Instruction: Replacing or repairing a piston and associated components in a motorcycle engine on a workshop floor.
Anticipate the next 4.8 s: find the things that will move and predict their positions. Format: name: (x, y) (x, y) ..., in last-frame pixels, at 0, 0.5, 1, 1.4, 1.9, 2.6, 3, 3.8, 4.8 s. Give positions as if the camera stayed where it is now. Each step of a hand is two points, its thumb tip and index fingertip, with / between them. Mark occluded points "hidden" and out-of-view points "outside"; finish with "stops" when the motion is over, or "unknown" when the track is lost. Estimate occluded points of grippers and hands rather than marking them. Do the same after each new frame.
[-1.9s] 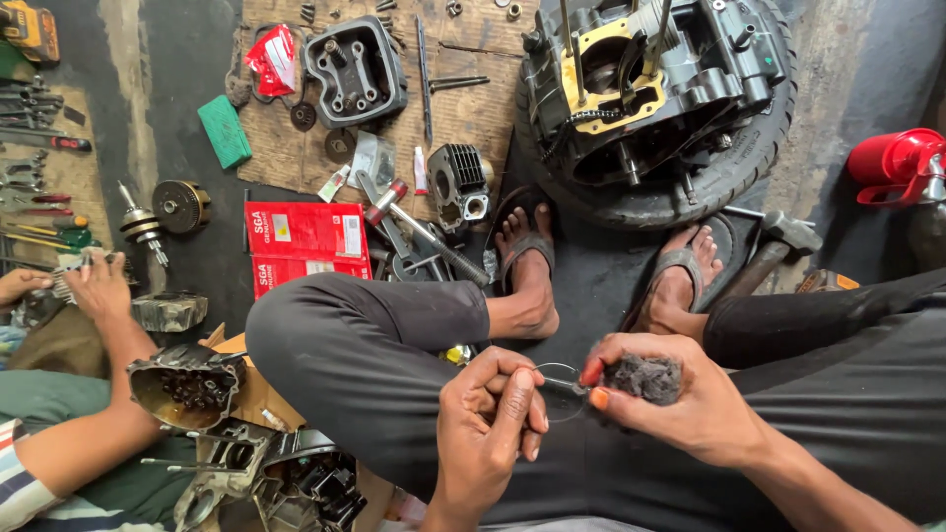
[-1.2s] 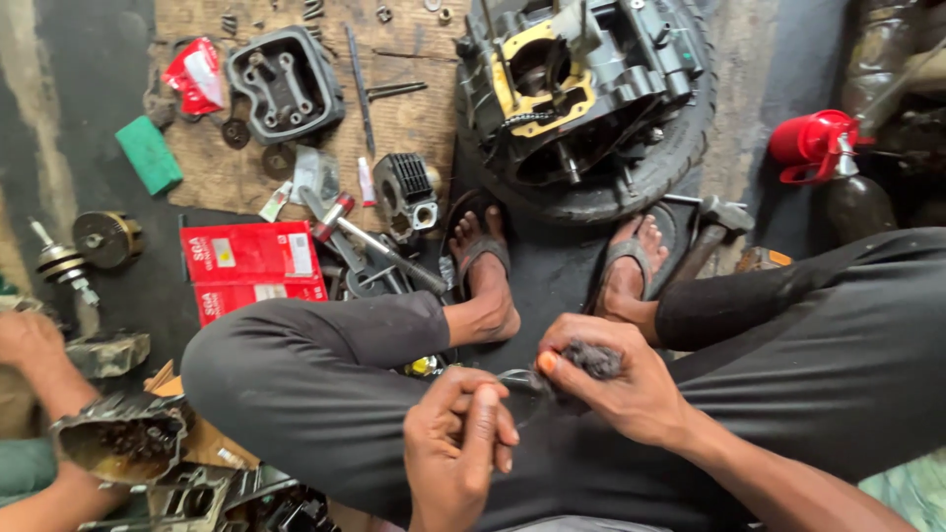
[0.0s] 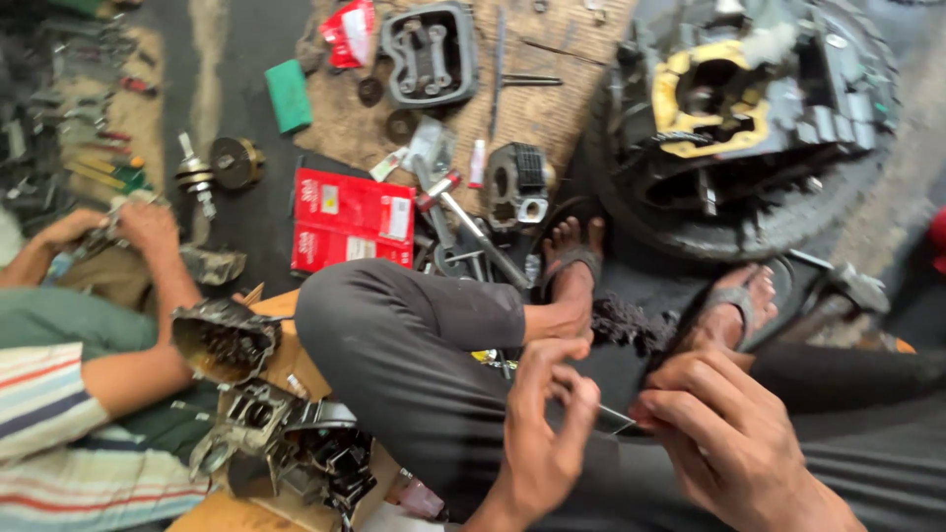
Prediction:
thin metal piston ring: hidden hidden hidden hidden (361, 377) (369, 374) (369, 380) hidden (309, 473)
left hand: (592, 388)/(601, 369) (517, 478)/(507, 474) (355, 397)/(360, 394) (367, 375)/(371, 375) (376, 390)/(369, 389) (390, 384)/(382, 386) (390, 389)/(382, 392) (377, 400)/(371, 397) (317, 496)/(312, 497)
right hand: (634, 421)/(642, 402) (532, 463)/(536, 445) (669, 456)/(665, 438) (554, 293)/(545, 282) (471, 272)/(482, 266) (474, 258)/(480, 266) (459, 256)/(479, 261) (505, 263)/(512, 266) (484, 276)/(485, 284)

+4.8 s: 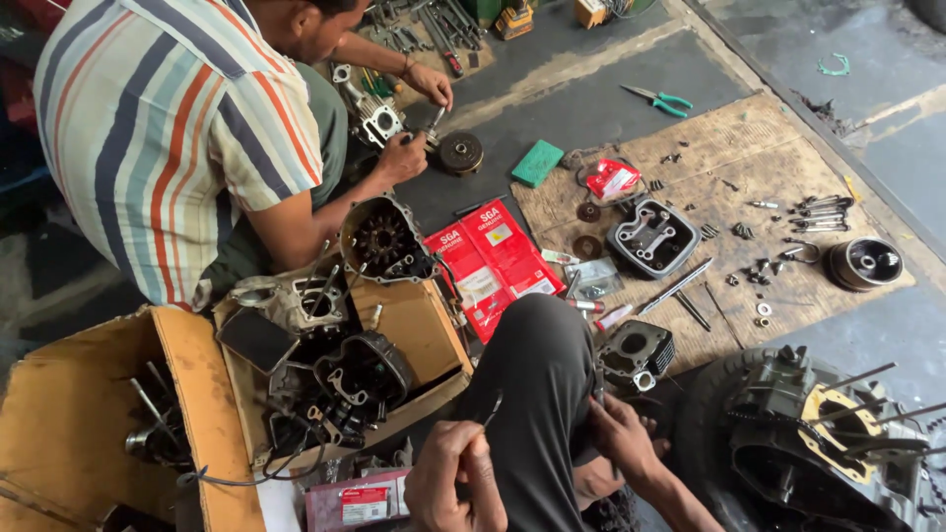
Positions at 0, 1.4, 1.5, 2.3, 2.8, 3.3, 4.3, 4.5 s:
thin metal piston ring: (492, 409) (675, 519) (674, 524) (667, 518) (648, 511) (659, 525) (663, 523) (667, 531)
steel combination pliers: (599, 390) outside outside outside outside outside outside outside
left hand: (475, 430)/(478, 427) (678, 495)/(679, 499) (680, 496)/(678, 500) (672, 503)/(663, 498) (654, 498)/(641, 500) (660, 504)/(648, 518) (660, 503)/(658, 520) (661, 504)/(657, 520)
right hand: (593, 405)/(580, 409) outside outside outside outside outside outside outside

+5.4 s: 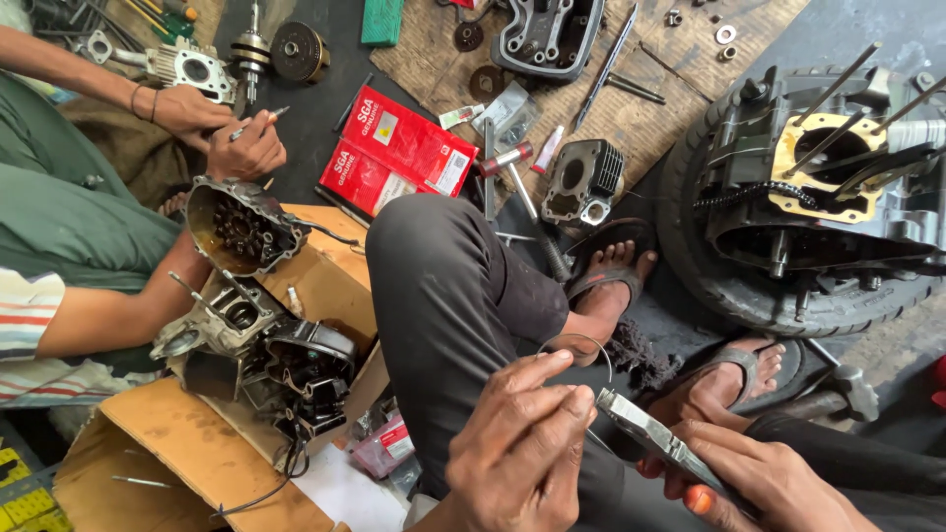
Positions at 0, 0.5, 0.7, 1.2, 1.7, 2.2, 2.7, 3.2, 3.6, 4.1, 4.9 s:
thin metal piston ring: (575, 366) (572, 376) (567, 379) (579, 372) (585, 355) (595, 338) (587, 328) (620, 377) (633, 344) (639, 338) (635, 319)
steel combination pliers: (662, 440) (671, 442) (666, 442) (662, 436) (658, 421) (658, 409) (656, 398) (723, 361) (721, 366) (710, 368) (715, 330)
left hand: (588, 410)/(587, 389) (574, 426)/(598, 404) (581, 426)/(595, 412) (592, 425)/(596, 410) (597, 408)/(600, 383) (616, 384)/(615, 362) (592, 348)/(597, 332) (609, 338)/(614, 340) (628, 326)/(631, 316) (636, 330)/(646, 317) (647, 302)/(638, 296)
right hand: (688, 495)/(676, 448) (672, 490)/(671, 469) (670, 494)/(681, 473) (678, 489)/(676, 453) (674, 476)/(678, 444) (670, 461)/(673, 431) (676, 461)/(668, 419) (748, 415)/(745, 384) (748, 421)/(724, 379) (738, 424)/(725, 391) (730, 372)/(763, 361)

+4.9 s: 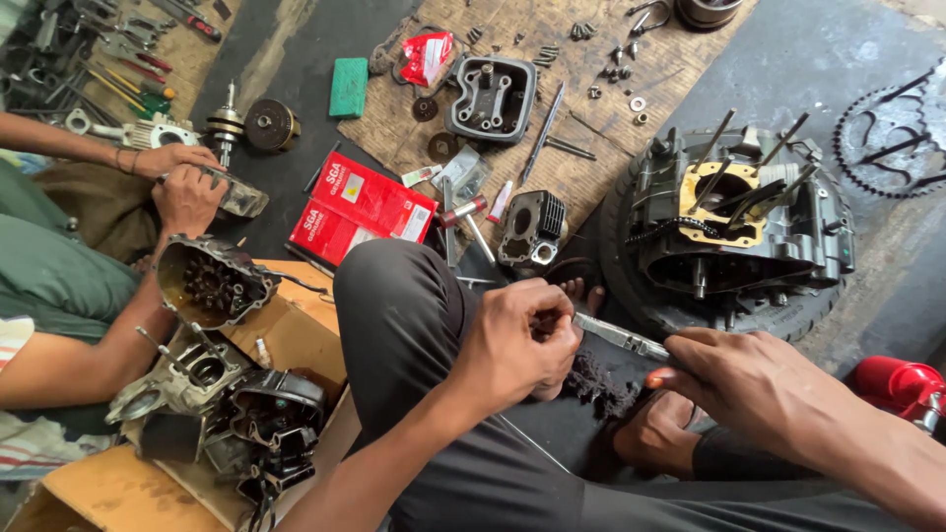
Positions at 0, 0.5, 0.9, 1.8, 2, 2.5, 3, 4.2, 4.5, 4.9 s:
thin metal piston ring: (566, 340) (569, 334) (577, 337) (588, 376) (588, 384) (570, 364) (571, 353) (567, 309) (575, 321) (594, 339)
steel combination pliers: (639, 344) (632, 328) (655, 332) (657, 371) (659, 376) (655, 376) (653, 376) (663, 376) (662, 383) (674, 400)
left hand: (571, 322)/(564, 318) (571, 306)/(566, 319) (569, 322)/(563, 332) (569, 346)/(582, 350) (566, 348)/(580, 355) (563, 362)/(562, 347) (570, 364)/(569, 343) (573, 337)/(570, 327) (593, 356)/(590, 344) (605, 380)/(602, 365)
right hand: (654, 380)/(681, 368) (674, 369)/(676, 339) (670, 374)/(679, 352) (681, 408)/(675, 384) (680, 412)/(676, 391) (676, 412)/(674, 381) (679, 415)/(675, 388) (685, 431)/(678, 392) (690, 423)/(676, 383) (684, 426)/(691, 393)

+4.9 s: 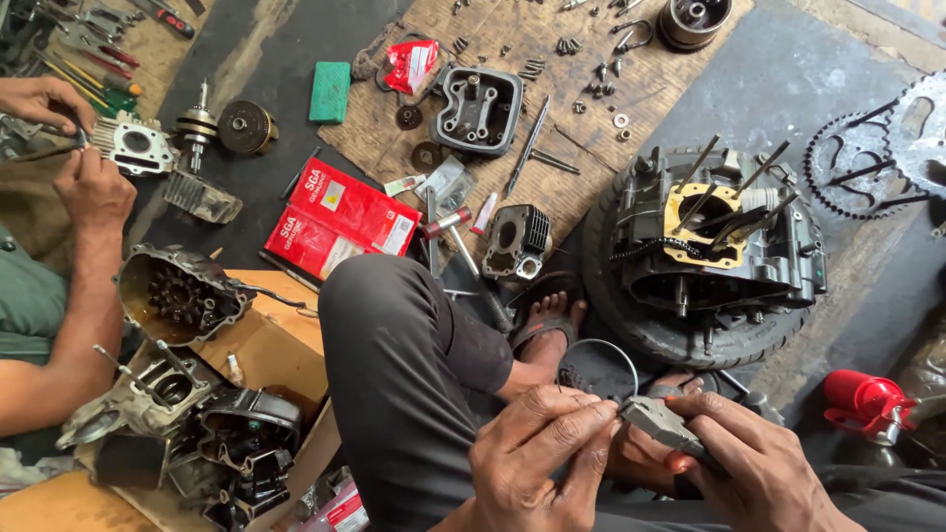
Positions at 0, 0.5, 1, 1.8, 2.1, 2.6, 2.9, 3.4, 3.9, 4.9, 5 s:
steel combination pliers: (668, 430) (672, 441) (668, 443) (666, 443) (661, 437) (655, 425) (652, 417) (647, 417) (649, 422) (639, 417) (634, 415)
left hand: (608, 418)/(608, 404) (615, 425)/(612, 413) (607, 426)/(613, 403) (592, 437)/(601, 414) (595, 434)/(596, 408) (586, 410)/(592, 398) (582, 393)/(598, 400) (589, 399)/(586, 382) (591, 413)/(592, 378) (563, 372)/(574, 382) (564, 372)/(578, 386)
right hand: (678, 457)/(685, 424) (671, 472)/(684, 431) (665, 477)/(678, 441) (677, 486)/(680, 442) (669, 478)/(678, 440) (676, 477)/(670, 426) (673, 472)/(658, 424) (664, 471)/(653, 424) (672, 475)/(660, 427) (660, 480)/(636, 433) (658, 483)/(638, 434)

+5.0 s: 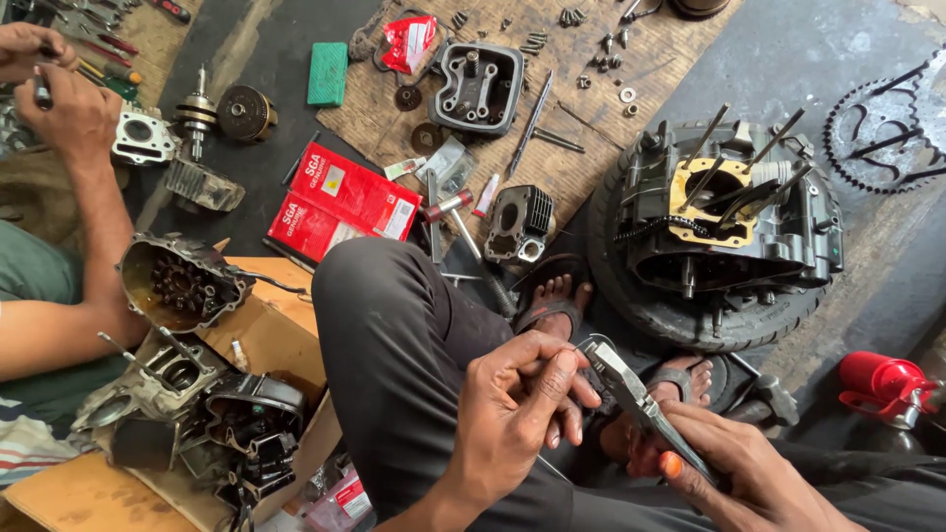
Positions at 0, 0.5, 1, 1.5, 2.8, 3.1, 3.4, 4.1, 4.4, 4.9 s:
thin metal piston ring: (594, 358) (601, 365) (603, 365) (601, 371) (654, 413) (652, 409) (661, 418) (635, 357) (622, 343) (599, 318)
steel combination pliers: (643, 400) (643, 403) (646, 403) (642, 411) (711, 351) (706, 348) (703, 350) (716, 343) (707, 352) (717, 345)
left hand: (570, 357)/(584, 370) (580, 364)/(593, 380) (584, 363)/(594, 384) (579, 372)/(590, 381) (621, 390)/(628, 394) (624, 391)/(628, 393) (630, 396)/(637, 398) (602, 378)/(615, 370) (577, 329)/(591, 316) (574, 332)/(581, 320)
right hand: (666, 468)/(647, 419) (658, 463)/(648, 430) (663, 457)/(661, 406) (657, 463)/(649, 441) (706, 406)/(678, 407) (705, 408)/(680, 412) (699, 419)/(684, 420) (715, 398)/(675, 391) (721, 393)/(680, 410) (732, 439)/(674, 371)

